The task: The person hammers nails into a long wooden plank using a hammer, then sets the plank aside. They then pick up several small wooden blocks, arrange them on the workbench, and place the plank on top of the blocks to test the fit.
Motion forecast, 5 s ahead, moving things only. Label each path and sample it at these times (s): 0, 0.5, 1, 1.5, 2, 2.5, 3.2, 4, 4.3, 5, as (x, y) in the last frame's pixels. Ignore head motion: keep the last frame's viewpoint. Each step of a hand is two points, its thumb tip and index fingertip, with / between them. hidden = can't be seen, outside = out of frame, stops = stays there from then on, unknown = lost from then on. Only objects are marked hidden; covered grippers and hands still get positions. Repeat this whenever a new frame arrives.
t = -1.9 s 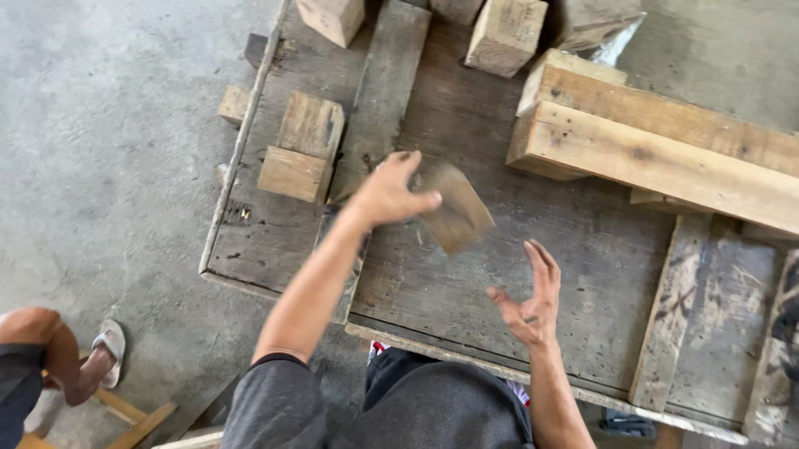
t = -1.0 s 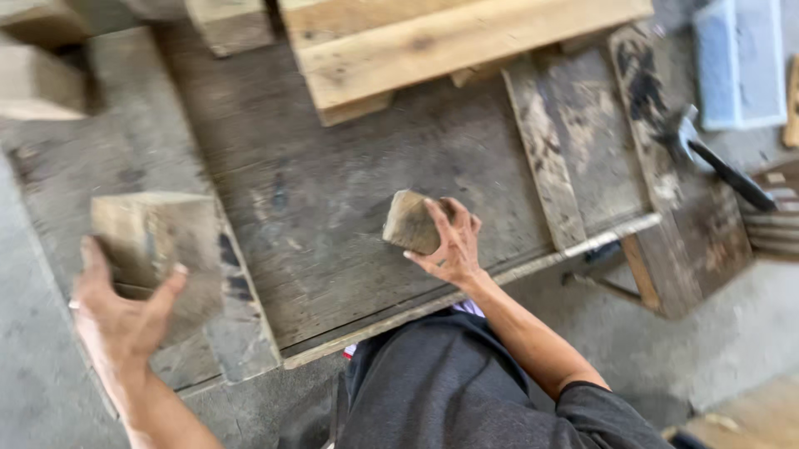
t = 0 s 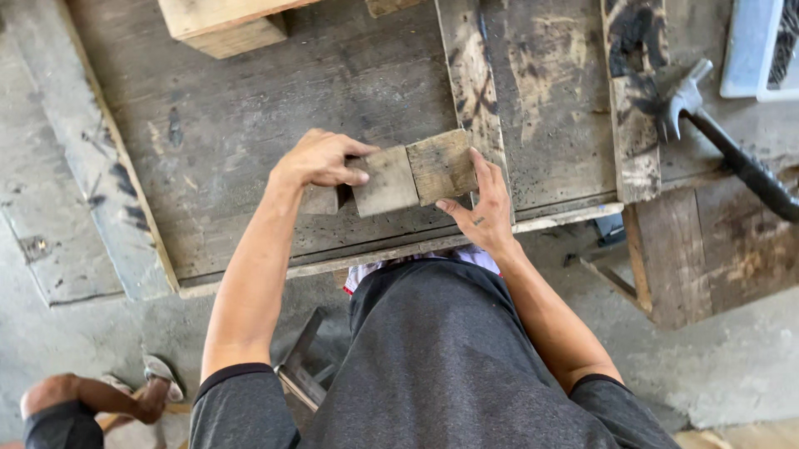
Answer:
tan wooden block: (321, 192) (321, 187) (334, 199) (330, 191) (314, 171) (321, 186) (317, 202) (315, 179) (301, 189) (301, 189)
left hand: (364, 185)/(376, 151) (337, 226)/(335, 144) (337, 234)/(312, 162) (336, 225)/(311, 149) (331, 198)/(296, 142) (331, 215)/(327, 160) (334, 229)/(316, 166) (329, 187)/(306, 160) (348, 213)/(310, 137) (382, 202)/(383, 132)
right hand: (439, 204)/(475, 149) (423, 223)/(455, 152) (415, 214)/(437, 152) (423, 211)/(435, 157) (423, 209)/(434, 157) (422, 209)/(433, 158) (420, 222)/(423, 141) (411, 212)/(404, 139) (446, 213)/(451, 119) (453, 198)/(452, 123)

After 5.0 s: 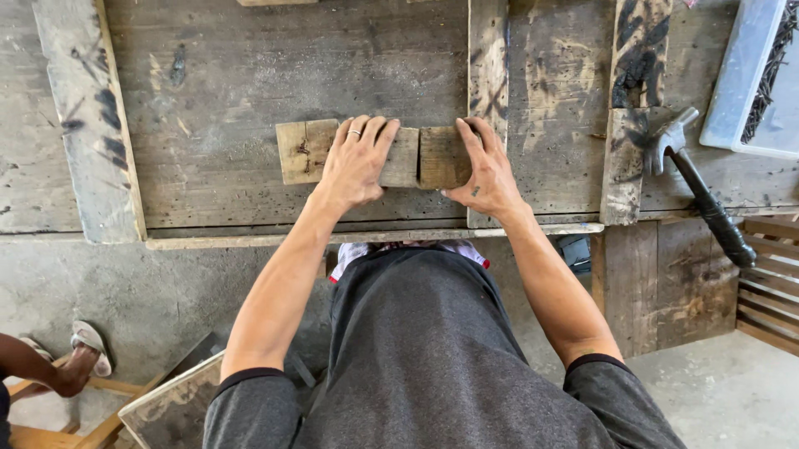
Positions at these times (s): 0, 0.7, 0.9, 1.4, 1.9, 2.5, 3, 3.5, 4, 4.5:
dark brown rough wooden block: (446, 157) (444, 155) (442, 156) (444, 145) (441, 168) (441, 62) (449, 5) (454, 2) (449, 4) (449, 7)
cracked weathered wooden block: (392, 157) (391, 158) (391, 158) (390, 161) (384, 162) (384, 56) (389, 3) (389, 4) (368, 42) (371, 15)
left hand: (376, 188)/(391, 116) (381, 189)/(379, 119) (386, 194)/(380, 127) (381, 195)/(377, 127) (380, 196)/(372, 127) (374, 92)/(370, 15) (359, 40)/outside (382, 55)/outside (365, 58)/(338, 23) (372, 74)/outside
right hand: (447, 195)/(461, 120) (441, 190)/(460, 118) (443, 191)/(456, 119) (440, 179)/(455, 115) (454, 198)/(446, 135) (450, 94)/(453, 23) (464, 40)/(466, 0) stops

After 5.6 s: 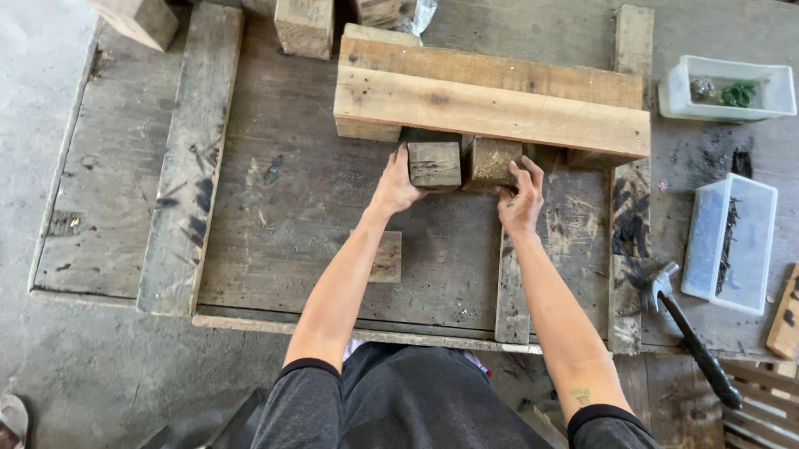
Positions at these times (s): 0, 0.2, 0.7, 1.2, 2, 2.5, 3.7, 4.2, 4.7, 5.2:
dark brown rough wooden block: (493, 163) (497, 162) (496, 163) (496, 159) (479, 173) (481, 177) (480, 176) (481, 174) (478, 222) (473, 282)
cracked weathered wooden block: (434, 166) (448, 157) (449, 158) (447, 155) (428, 171) (433, 171) (431, 172) (433, 165) (430, 213) (435, 271)
left hand: (429, 190)/(403, 137) (439, 181)/(418, 125) (429, 183)/(416, 128) (430, 187)/(416, 130) (416, 197)/(399, 138) (419, 201)/(403, 143) (420, 158)/(404, 151) (424, 154)/(405, 149) (419, 205)/(398, 199) (427, 291)/(417, 229)
right hand: (503, 187)/(512, 164) (503, 189)/(512, 164) (501, 190)/(511, 164) (468, 172)/(515, 163) (452, 209)/(507, 170) (454, 204)/(510, 174) (472, 201)/(504, 177) (472, 199)/(503, 173) (474, 251)/(502, 223) (459, 318)/(494, 252)

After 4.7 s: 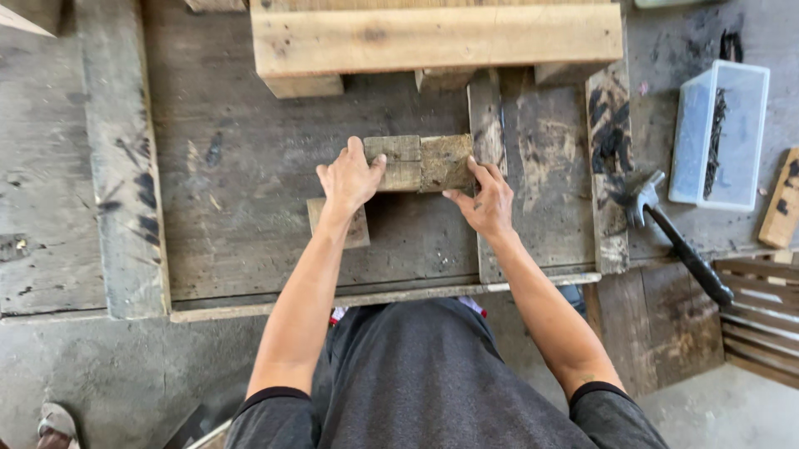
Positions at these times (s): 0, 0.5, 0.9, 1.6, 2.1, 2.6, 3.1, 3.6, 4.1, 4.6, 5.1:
dark brown rough wooden block: (447, 163) (451, 226) (451, 223) (455, 221) (456, 221) (426, 217) (449, 223) (456, 215) (478, 190) (485, 203) (480, 210)
cracked weathered wooden block: (392, 163) (404, 223) stops
tan wooden block: (340, 223) (340, 223) (344, 236) (344, 248) (361, 231) (321, 203) (348, 212) (348, 220) (234, 246) (139, 231) (32, 213)
left hand: (381, 157)/(359, 154) (405, 245)/(382, 182) (323, 277)/(324, 201) (345, 262)/(335, 205) (359, 259)/(349, 204) (312, 230)/(297, 171) (321, 244)/(338, 183) (338, 251)/(332, 192) (261, 263)/(201, 222) unknown
right hand: (447, 195)/(473, 160) (443, 264)/(467, 192) (441, 260)/(462, 191) (445, 258)/(466, 188) (445, 257)/(466, 188) (419, 254)/(438, 185) (439, 257)/(456, 188) (446, 249)/(465, 183) (466, 225)/(482, 159) (473, 237)/(492, 170) (481, 192)/(485, 171)

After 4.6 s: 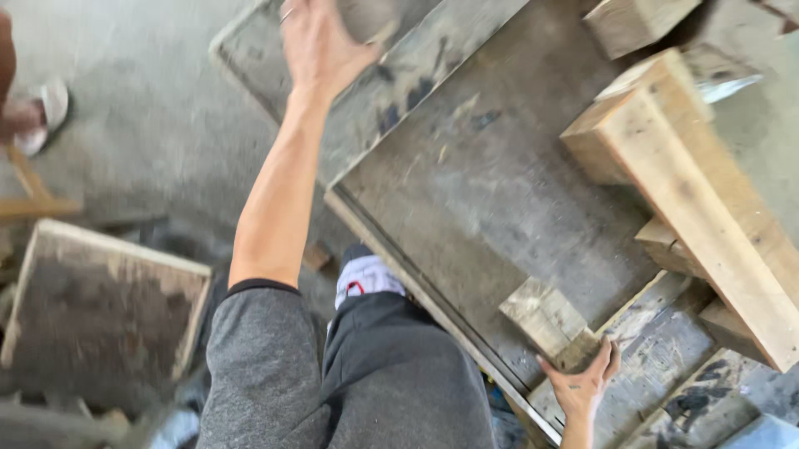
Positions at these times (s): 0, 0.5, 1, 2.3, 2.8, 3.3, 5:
dark brown rough wooden block: (578, 350) (571, 352) (553, 353) (550, 346) (548, 343) (549, 344) hidden
tan wooden block: (386, 122) (339, 29) stops
pale brown wooden block: hidden outside outside (498, 281) (488, 257) (504, 287) outside
right hand: (541, 359)/(611, 339) (585, 342)/(605, 334) (533, 355)/(590, 341) (519, 356)/(586, 336) stops

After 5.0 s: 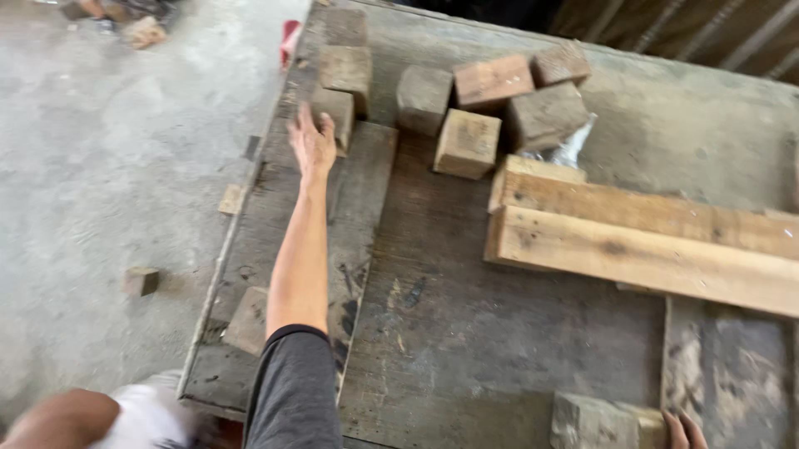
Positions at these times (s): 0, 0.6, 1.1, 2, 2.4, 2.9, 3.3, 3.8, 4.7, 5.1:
dark brown rough wooden block: hidden (643, 447) (636, 448) (626, 439) (626, 440) (627, 440) (630, 442) (628, 429) (627, 429) (633, 421)
pale brown wooden block: (331, 118) (326, 141) (326, 141) (326, 141) (326, 141) (326, 141) hidden hidden hidden hidden
yellowish wooden block: (468, 143) (463, 172) (532, 423) (536, 423) (524, 408) (498, 423) (508, 395) (538, 412) (526, 400) (504, 383)
left hand: (331, 111)/(302, 92) (455, 197)/(473, 142) (512, 447)/(539, 392) outside/(518, 372) outside/(485, 359) outside/(458, 402) (518, 432)/(462, 390) (520, 447)/(530, 383) (497, 431)/(499, 351) (490, 409)/(457, 340)

